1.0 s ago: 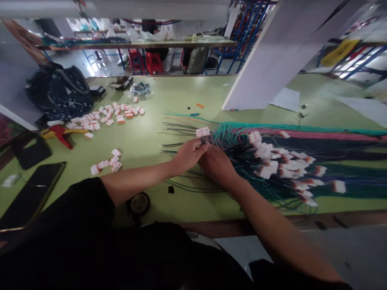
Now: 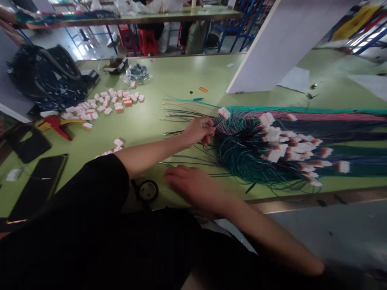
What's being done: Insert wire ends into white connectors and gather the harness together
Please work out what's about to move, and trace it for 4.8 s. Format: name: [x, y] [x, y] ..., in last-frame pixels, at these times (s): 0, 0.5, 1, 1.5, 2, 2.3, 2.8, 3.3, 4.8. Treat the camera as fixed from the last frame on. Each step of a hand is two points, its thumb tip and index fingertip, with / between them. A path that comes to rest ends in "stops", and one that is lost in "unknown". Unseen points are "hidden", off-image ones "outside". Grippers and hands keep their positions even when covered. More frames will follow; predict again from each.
white connector with wire harness: [224, 114] [224, 112] [238, 121] [233, 119] [240, 121] [239, 121] [243, 120] [245, 123] [248, 121]
black tape roll: [148, 191] [164, 184] [230, 140] [230, 141] [230, 142] [230, 142] [234, 134] [224, 117] [240, 140]
left hand: [215, 129]/[213, 129] [217, 129]/[216, 128] [223, 134]/[221, 135] [221, 134]/[218, 132] [219, 137]/[226, 136] [224, 134]/[223, 136] [231, 130]/[226, 132] [234, 134]/[228, 131] [242, 155]/[233, 136]
right hand: [175, 178]/[166, 173] [171, 193]/[166, 190] [234, 144]/[230, 148] [234, 141]/[227, 145] [232, 138]/[229, 137] [231, 138]/[229, 137] [236, 133]/[229, 134] [231, 131]/[233, 126] [241, 123]/[245, 130]

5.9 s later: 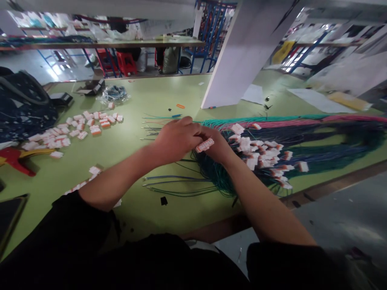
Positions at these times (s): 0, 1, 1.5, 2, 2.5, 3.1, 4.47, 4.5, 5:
white connector with wire harness: [205, 145] [195, 125] [196, 126] [197, 120] [240, 128] [249, 129] stops
black tape roll: hidden hidden [196, 150] [189, 183] [173, 211] [175, 208] stops
white and orange connector: hidden hidden hidden hidden hidden hidden [114, 184] [114, 184] [116, 163]
left hand: [195, 143]/[196, 144] [201, 145]/[197, 145] [192, 141]/[191, 147] [195, 139]/[196, 141] [227, 146]/[224, 144] [236, 133]/[235, 142] unknown
right hand: [190, 139]/[188, 137] [203, 145]/[195, 139] [197, 144]/[198, 146] [179, 203]/[176, 203] [174, 221]/[167, 203] [191, 160]/[189, 156] unknown

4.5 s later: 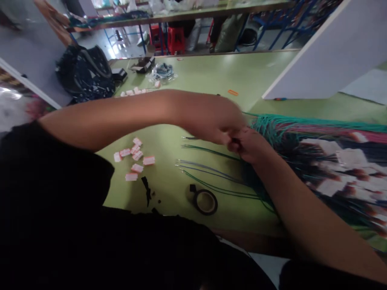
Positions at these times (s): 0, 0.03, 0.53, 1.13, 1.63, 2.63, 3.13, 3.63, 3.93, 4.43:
white and orange connector: [149, 160] [149, 160] [154, 142] [197, 139] [201, 145] [202, 148] [202, 149] [189, 181] [188, 180] [196, 151]
thin dark wire: hidden hidden [225, 129] [214, 141] [212, 149] [209, 148] [208, 149] hidden hidden hidden

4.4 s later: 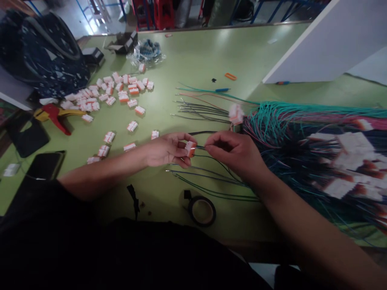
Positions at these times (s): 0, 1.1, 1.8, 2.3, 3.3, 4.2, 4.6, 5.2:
white and orange connector: [190, 148] [192, 146] [193, 148] [190, 180] [189, 148] [191, 147] [192, 148] [193, 150]
green wire: hidden hidden hidden [207, 147] [201, 146] [202, 149] [201, 154] [200, 156]
left hand: [189, 156]/[194, 143] [194, 152]/[194, 144] [198, 153]/[196, 146] [184, 184]/[193, 181] [192, 154]/[192, 144] [195, 152]/[194, 143] [195, 153]/[195, 145] [198, 156]/[194, 149]
right hand: [205, 147]/[204, 149] [208, 150]/[207, 154] [201, 153]/[200, 158] [211, 141]/[208, 141] [205, 145]/[206, 150] [208, 152]/[208, 158] [206, 155]/[206, 160] [202, 156]/[202, 162]

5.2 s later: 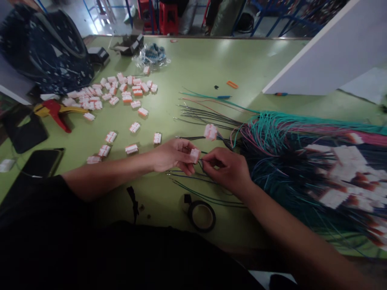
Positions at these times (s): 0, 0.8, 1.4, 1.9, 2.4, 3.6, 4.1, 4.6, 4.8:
white and orange connector: [195, 155] [194, 158] [195, 168] [191, 150] [194, 161] [194, 154] [193, 152] stops
black wire: hidden hidden [202, 133] [197, 130] [245, 102] [203, 150] stops
left hand: [200, 161]/[196, 153] [197, 163]/[196, 156] [195, 175]/[198, 168] [194, 154]/[193, 147] [193, 165]/[204, 145] [196, 159]/[200, 149] [196, 157]/[199, 147] stops
right hand: [204, 161]/[203, 166] [203, 162]/[201, 164] [207, 133]/[204, 136] [202, 132]/[199, 133] [236, 111]/[241, 111] [206, 150]/[204, 152] [212, 152]/[211, 156] [210, 150]/[211, 157] [206, 153]/[206, 158]

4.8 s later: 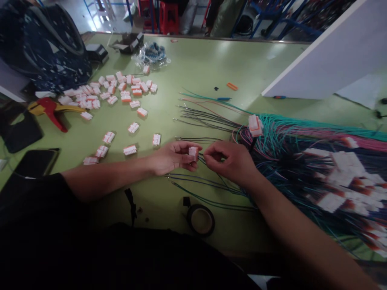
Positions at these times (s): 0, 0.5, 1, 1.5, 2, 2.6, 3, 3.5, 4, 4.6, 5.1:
white and orange connector: [193, 153] [193, 154] [196, 162] [193, 151] [192, 150] [193, 150] [194, 153] [196, 155] [195, 155] [194, 150] [193, 142]
black wire: hidden hidden [212, 122] [210, 114] [205, 147] [203, 153] [200, 150] hidden hidden hidden hidden
thin wire with metal terminal: hidden hidden hidden hidden hidden hidden hidden hidden [215, 114] [206, 116] [206, 134]
left hand: [196, 158]/[200, 148] [196, 160]/[202, 151] [199, 170]/[205, 160] [197, 155]/[200, 146] [196, 154]/[195, 145] [197, 154]/[197, 146] [196, 156]/[197, 148] [201, 159]/[200, 153] [201, 161]/[199, 153] [201, 154]/[198, 148] [200, 146]/[196, 138]
right hand: [206, 155]/[206, 160] [202, 156]/[202, 162] [217, 125]/[215, 127] [214, 119]/[210, 116] [207, 146]/[206, 150] [208, 149]/[210, 156] [203, 150]/[207, 158] [232, 111]/[227, 107] [220, 117]/[218, 117] [208, 120]/[206, 119] [211, 133]/[211, 136]

